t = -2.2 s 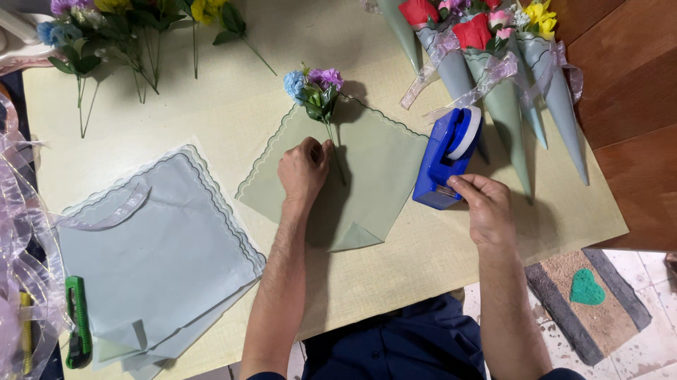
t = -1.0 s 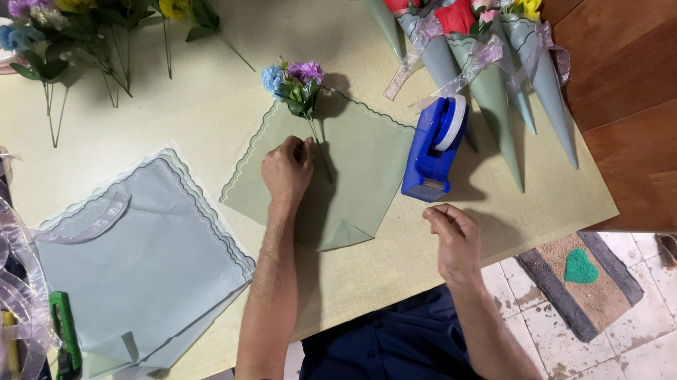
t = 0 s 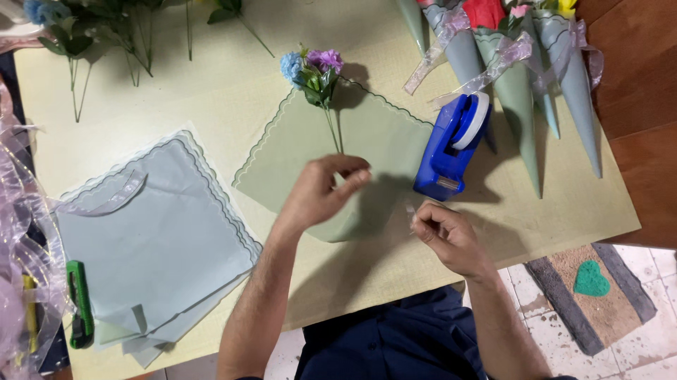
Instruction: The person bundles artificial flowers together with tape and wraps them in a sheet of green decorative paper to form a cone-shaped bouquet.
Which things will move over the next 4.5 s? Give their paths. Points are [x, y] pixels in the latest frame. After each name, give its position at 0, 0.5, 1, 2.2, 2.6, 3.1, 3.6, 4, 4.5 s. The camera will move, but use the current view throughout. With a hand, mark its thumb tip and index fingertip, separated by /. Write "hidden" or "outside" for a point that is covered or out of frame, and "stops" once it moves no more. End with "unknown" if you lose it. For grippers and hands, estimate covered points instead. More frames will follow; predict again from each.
small strip of clear tape: [411, 211] [362, 214] hidden hidden hidden hidden hidden hidden hidden
left hand: [371, 175]/[370, 164] [353, 206]/[354, 207] [321, 171]/[321, 175] [343, 264]/[351, 260] [349, 258]/[355, 253] [356, 263]/[360, 254] [356, 263]/[361, 249] [356, 261]/[361, 250] [348, 262]/[358, 260]
right hand: [411, 221]/[413, 234] [367, 219]/[375, 216] [360, 181]/[364, 157] [361, 179]/[336, 165] [360, 178]/[336, 164] [360, 178]/[336, 164] [360, 183]/[335, 167] [363, 184]/[334, 167] [367, 216]/[356, 215]

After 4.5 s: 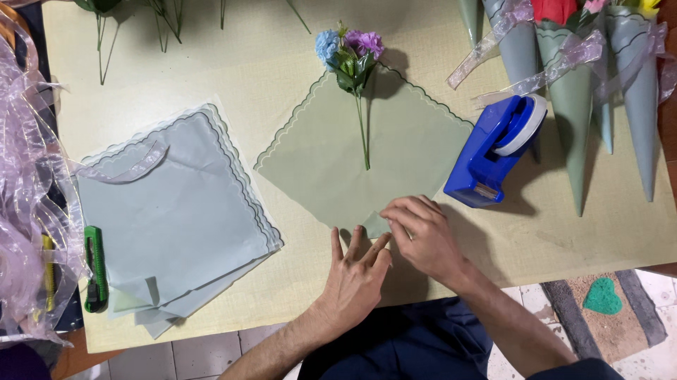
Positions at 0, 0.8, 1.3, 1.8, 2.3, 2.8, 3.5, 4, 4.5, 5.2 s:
small strip of clear tape: hidden hidden hidden hidden hidden [374, 215] [364, 183] [362, 143] [358, 132] [358, 128]
left hand: [369, 262]/[380, 262] [344, 262]/[352, 270] [336, 260]/[348, 262] [361, 268]/[369, 270] [340, 268]/[366, 251] [364, 219]/[363, 228] [354, 177]/[352, 185] [352, 139]/[348, 144] [345, 141]/[346, 138] [347, 137]/[344, 137]
right hand: [394, 217]/[383, 215] [397, 236]/[380, 220] [399, 236]/[378, 222] [400, 237]/[379, 224] [410, 233]/[378, 224] [396, 216]/[386, 194] [367, 187]/[370, 183] [374, 142]/[374, 138] [372, 134]/[369, 135] [374, 131]/[370, 134]

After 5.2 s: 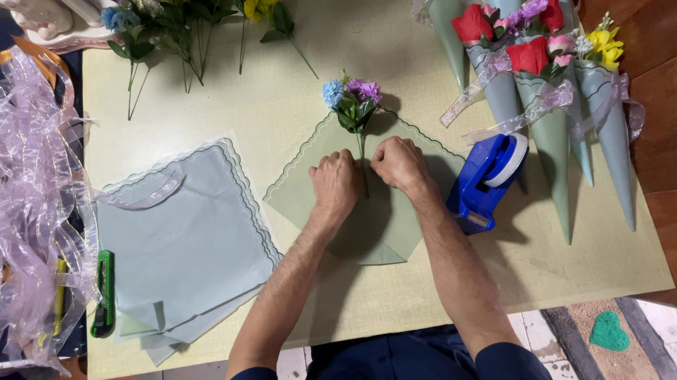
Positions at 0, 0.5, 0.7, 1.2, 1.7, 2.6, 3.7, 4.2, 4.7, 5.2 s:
small strip of clear tape: hidden hidden hidden hidden hidden [479, 218] [475, 228] [473, 230] [470, 226] [414, 255]
left hand: [352, 168]/[350, 168] [350, 169]/[350, 166] [347, 172]/[344, 166] [343, 169]/[330, 164] [344, 172]/[332, 166] [371, 226]/[358, 191] [385, 219]/[369, 179] [385, 218]/[369, 178] [378, 218]/[368, 181] [384, 289]/[386, 265]
right hand: [377, 163]/[373, 166] [377, 163]/[376, 160] [376, 164]/[383, 154] [382, 160]/[394, 142] [376, 166]/[390, 145] [483, 204]/[484, 204] [474, 233]/[474, 239] [470, 237]/[469, 239] [467, 230]/[467, 242] [419, 253]/[423, 257]

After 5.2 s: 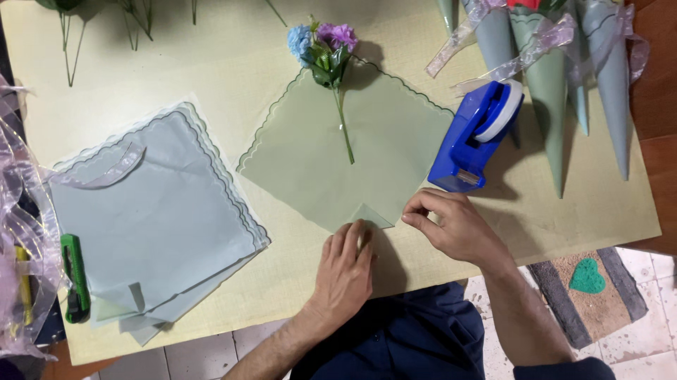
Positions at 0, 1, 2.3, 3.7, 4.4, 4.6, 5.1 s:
small strip of clear tape: [399, 218] [360, 207] [362, 214] stops
left hand: [370, 255]/[371, 231] [420, 274]/[380, 229] [424, 271]/[378, 225] [420, 274]/[381, 229] stops
right hand: [405, 216]/[409, 220] [363, 198]/[366, 198] [377, 215]/[366, 206] [367, 213]/[357, 201] [356, 215]/[359, 198] [355, 214]/[362, 195] [353, 216]/[373, 184]

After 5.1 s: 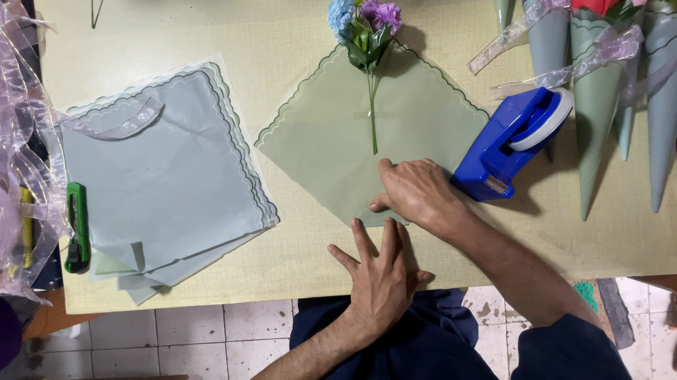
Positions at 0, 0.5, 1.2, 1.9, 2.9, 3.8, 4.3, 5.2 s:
green scalloped wrapping paper sheet: [372, 136] [372, 136] [372, 136] [373, 137] [376, 133] [381, 132] [383, 132] [393, 130]
left hand: [430, 276]/[398, 224] [431, 275]/[397, 223] [428, 277]/[397, 225] [357, 223]/[362, 221] [368, 210]/[359, 215] [372, 202]/[367, 205] [368, 204]/[363, 206] [378, 197]/[373, 203]
right hand: [369, 207]/[395, 178] [404, 207]/[398, 180] [360, 206]/[379, 180] [379, 230]/[378, 226] [387, 237]/[383, 223] [385, 233]/[383, 226] [386, 231]/[385, 230] [384, 227]/[386, 233]

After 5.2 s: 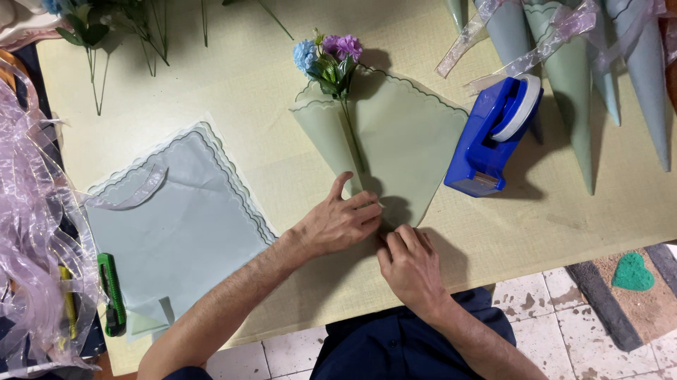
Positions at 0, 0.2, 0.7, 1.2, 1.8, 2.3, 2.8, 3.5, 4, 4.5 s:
green scalloped wrapping paper sheet: [376, 147] [376, 147] [382, 146] [382, 145] [382, 145] [382, 146] [384, 151] [366, 151] stops
blue and purple artificial flower bunch: [333, 74] [333, 74] [335, 70] [333, 68] [336, 66] [334, 67] [326, 72] [273, 73] [261, 84] [286, 95]
left hand: [372, 215]/[369, 221] [372, 217]/[372, 222] [370, 218]/[385, 217] [371, 220]/[370, 221] [370, 217]/[375, 220] [379, 215]/[375, 210] [355, 170]/[361, 138] [331, 110]/[326, 112] [333, 111]/[317, 109] [344, 173]/[337, 179]

